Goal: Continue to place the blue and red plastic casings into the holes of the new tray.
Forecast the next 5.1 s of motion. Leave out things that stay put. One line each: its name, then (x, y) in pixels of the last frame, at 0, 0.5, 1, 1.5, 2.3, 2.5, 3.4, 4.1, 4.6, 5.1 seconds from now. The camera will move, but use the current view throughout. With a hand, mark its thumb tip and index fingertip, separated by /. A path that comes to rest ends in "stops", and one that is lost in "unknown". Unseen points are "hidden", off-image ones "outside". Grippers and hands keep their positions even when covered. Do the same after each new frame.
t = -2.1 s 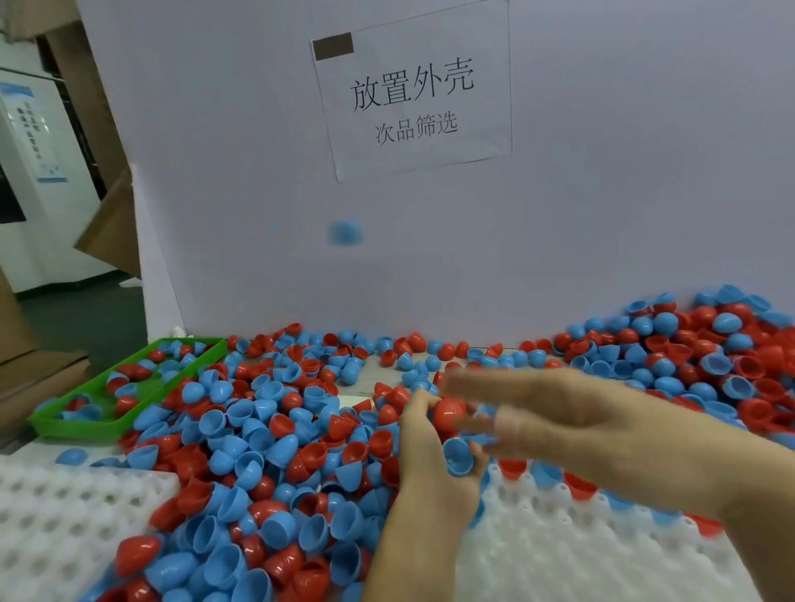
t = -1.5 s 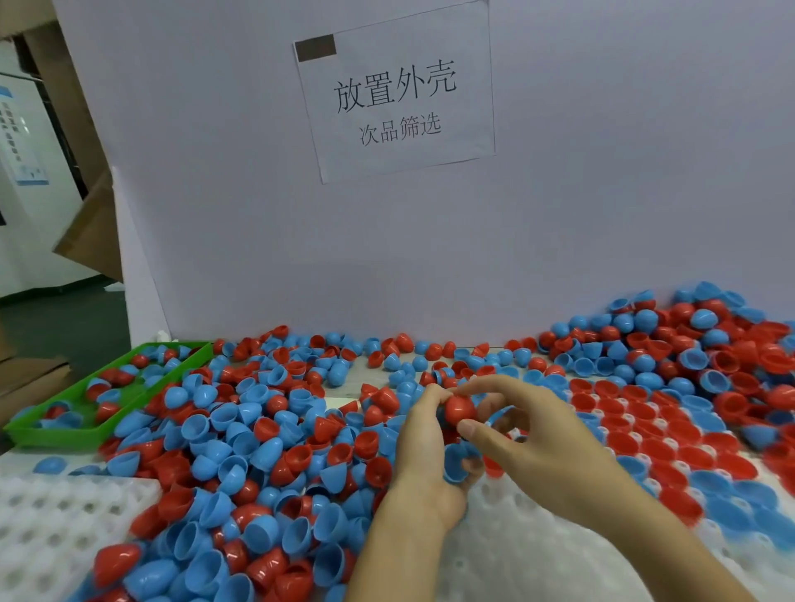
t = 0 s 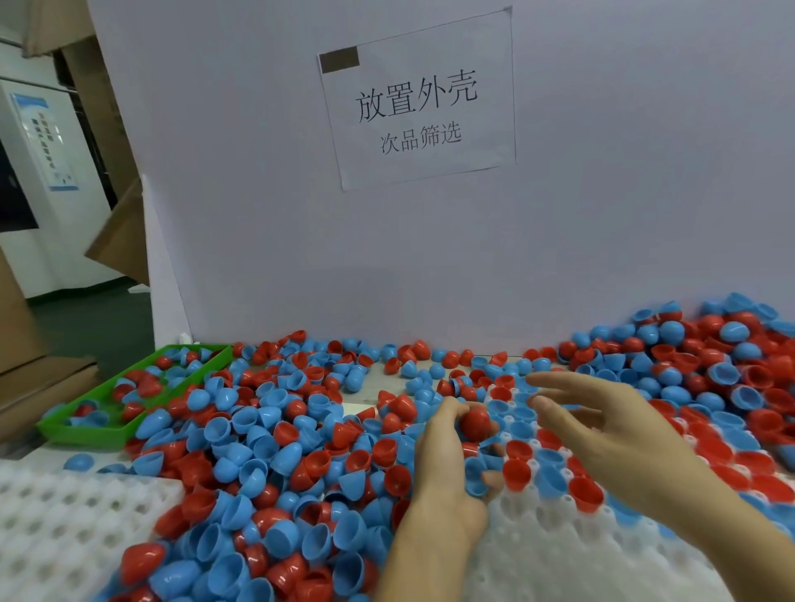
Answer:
handful of blue and red casings: (476, 464) (491, 468) (497, 465) (490, 462) (500, 475) (502, 465) (494, 429) (529, 437) (493, 447) (498, 464)
red plastic casing: (476, 423) (505, 421) (516, 404) (774, 373) hidden hidden hidden hidden hidden hidden
blue plastic casing: hidden hidden (467, 409) (453, 411) (499, 417) (520, 397) (516, 411) (573, 385) (554, 393) (541, 395)
left hand: (481, 410)/(491, 417) (487, 371)/(521, 400) (513, 397)/(508, 392) (496, 403)/(494, 403) (501, 376)/(547, 414) (496, 377)/(547, 412) (536, 414)/(521, 396) (545, 407)/(542, 427) (502, 374)/(518, 397) (522, 401)/(531, 401)
right hand: (529, 394)/(517, 365) (495, 421)/(482, 402) (517, 395)/(504, 387) (760, 350)/(735, 343) (487, 436)/(486, 402) (515, 412)/(509, 396) (508, 410)/(514, 394) (572, 377)/(562, 356) (551, 392)/(549, 372) (535, 414)/(528, 382)

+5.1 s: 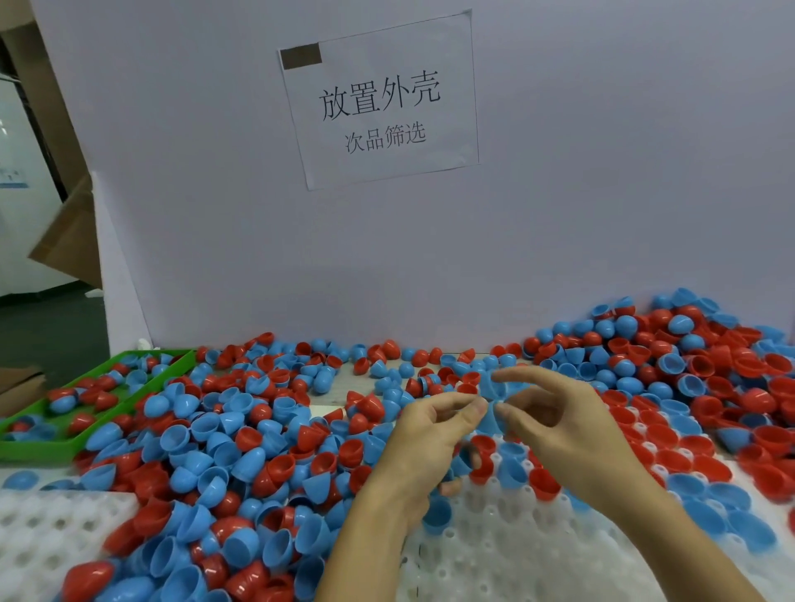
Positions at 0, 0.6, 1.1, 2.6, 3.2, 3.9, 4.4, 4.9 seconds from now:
handful of blue and red casings: (460, 459) (418, 435) (426, 433) (459, 418) (417, 400) (339, 372) hidden hidden
blue plastic casing: (496, 390) (469, 524) (473, 509) stops
blue plastic casing: hidden hidden hidden (458, 379) (490, 394) hidden hidden hidden
left hand: (482, 396)/(491, 396) (408, 386)/(422, 383) (426, 405)/(435, 380) (459, 369)/(490, 381) (410, 374)/(455, 375) (349, 358)/(348, 356) unknown
right hand: (495, 408)/(488, 378) (460, 498)/(470, 488) (424, 448)/(422, 424) (455, 426)/(454, 403) (498, 389)/(482, 371) (469, 410)/(455, 395) unknown

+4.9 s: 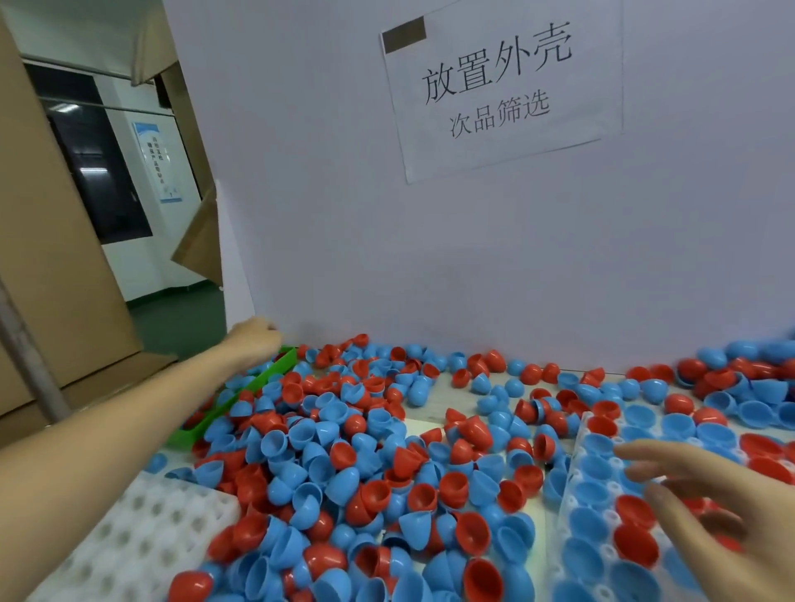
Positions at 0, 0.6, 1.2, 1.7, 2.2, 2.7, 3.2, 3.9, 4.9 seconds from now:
blue plastic casing: hidden hidden (532, 397) (500, 369) (491, 372) (473, 373) hidden hidden hidden

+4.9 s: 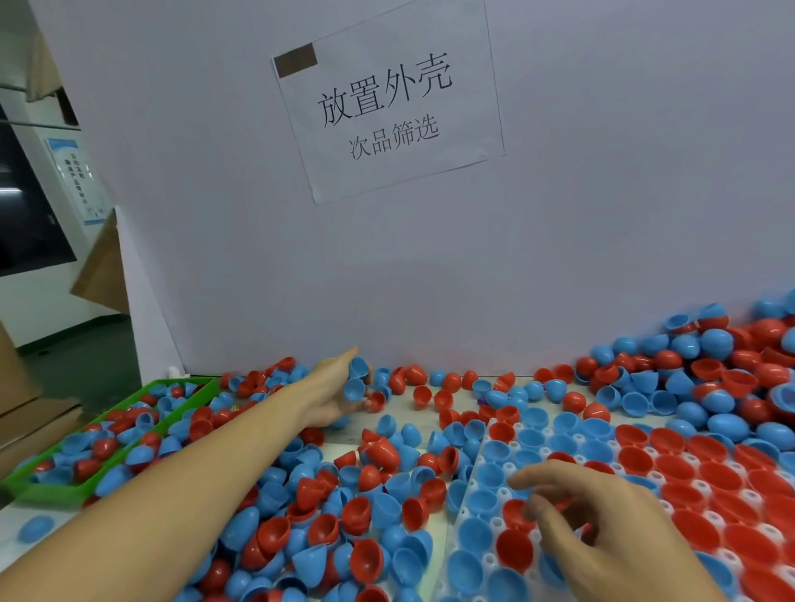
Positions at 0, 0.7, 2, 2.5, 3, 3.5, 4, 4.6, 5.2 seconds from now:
handful of blue and red casings: (356, 382) hidden (529, 462) (470, 450) (415, 438) (363, 427) (322, 410) (513, 461) (470, 500)
red plastic casing: hidden hidden (528, 436) (472, 431) (418, 427) (366, 423) (331, 404) (518, 530) outside
left hand: (360, 352)/(374, 372) (435, 392)/(434, 382) (579, 471)/(541, 428) unknown
right hand: (518, 499)/(501, 488) (514, 496)/(501, 489) (541, 461)/(533, 467) unknown

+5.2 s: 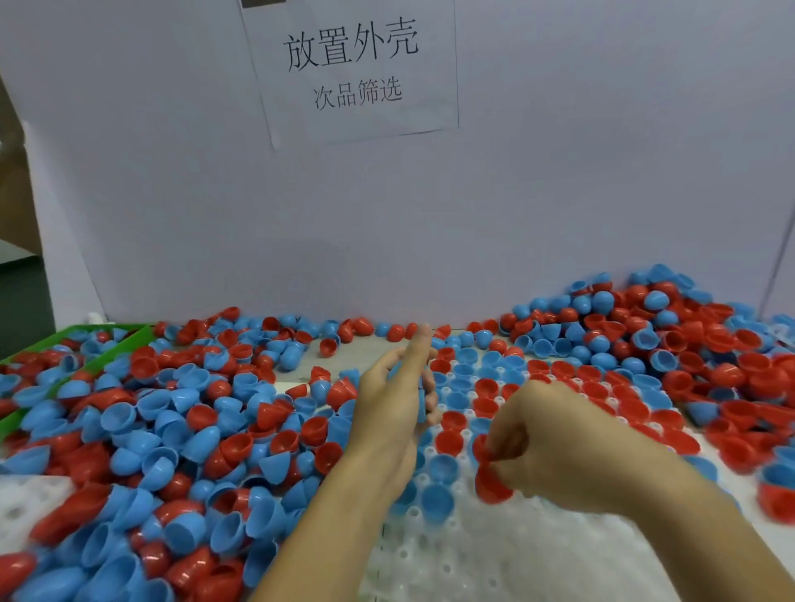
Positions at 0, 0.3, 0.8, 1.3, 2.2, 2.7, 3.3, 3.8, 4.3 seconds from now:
handful of blue and red casings: (421, 400) (420, 375) (449, 353) hidden hidden hidden hidden hidden hidden
red plastic casing: (492, 483) (474, 516) (489, 522) (489, 522) (489, 522) (489, 522) hidden hidden hidden
blue plastic casing: hidden (433, 404) (459, 388) (504, 379) (515, 529) hidden hidden hidden hidden
left hand: (429, 325)/(441, 355) (416, 362)/(421, 374) (430, 342)/(451, 333) (501, 381)/(514, 359) (443, 371)/(452, 376) (424, 320)/(428, 324) (491, 347)/(439, 322) (395, 323)/(383, 304) (375, 300)/(359, 298)
right hand: (482, 472)/(479, 470) (477, 487)/(485, 489) (474, 371)/(469, 382) (500, 379)/(489, 389) (507, 506)/(507, 467) unknown

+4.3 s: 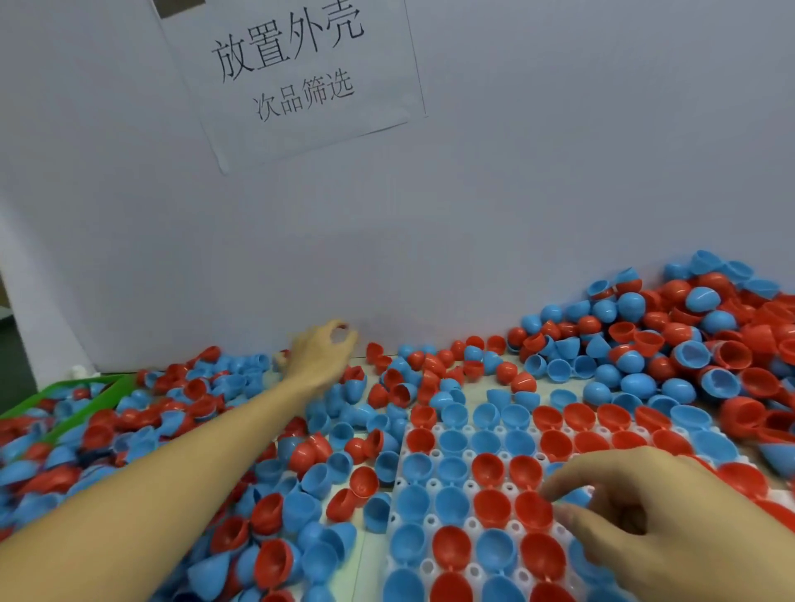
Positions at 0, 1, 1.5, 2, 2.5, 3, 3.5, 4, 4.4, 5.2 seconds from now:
handful of blue and red casings: hidden hidden (423, 345) (344, 343) (330, 422) (339, 481) (323, 480) (315, 480) (307, 480) (238, 475)
red plastic casing: hidden hidden hidden hidden (378, 416) (399, 470) (399, 447) (406, 465) (408, 467) (401, 481)
left hand: (355, 328)/(342, 326) (493, 381)/(458, 342) (436, 368)/(424, 333) (349, 326)/(352, 327) (326, 392)/(338, 398) (347, 448)/(381, 447) (323, 448)/(340, 437) (317, 444)/(320, 450) (309, 445)/(306, 457) (211, 433)/(257, 411)
right hand: (532, 486)/(530, 494) (524, 492)/(515, 486) (526, 492)/(510, 475) (521, 488)/(506, 471) (446, 474)/(435, 448) (379, 478)/(381, 440) (389, 450)/(390, 430) (397, 473)/(396, 439) (400, 469)/(394, 437) (391, 478)/(382, 448)

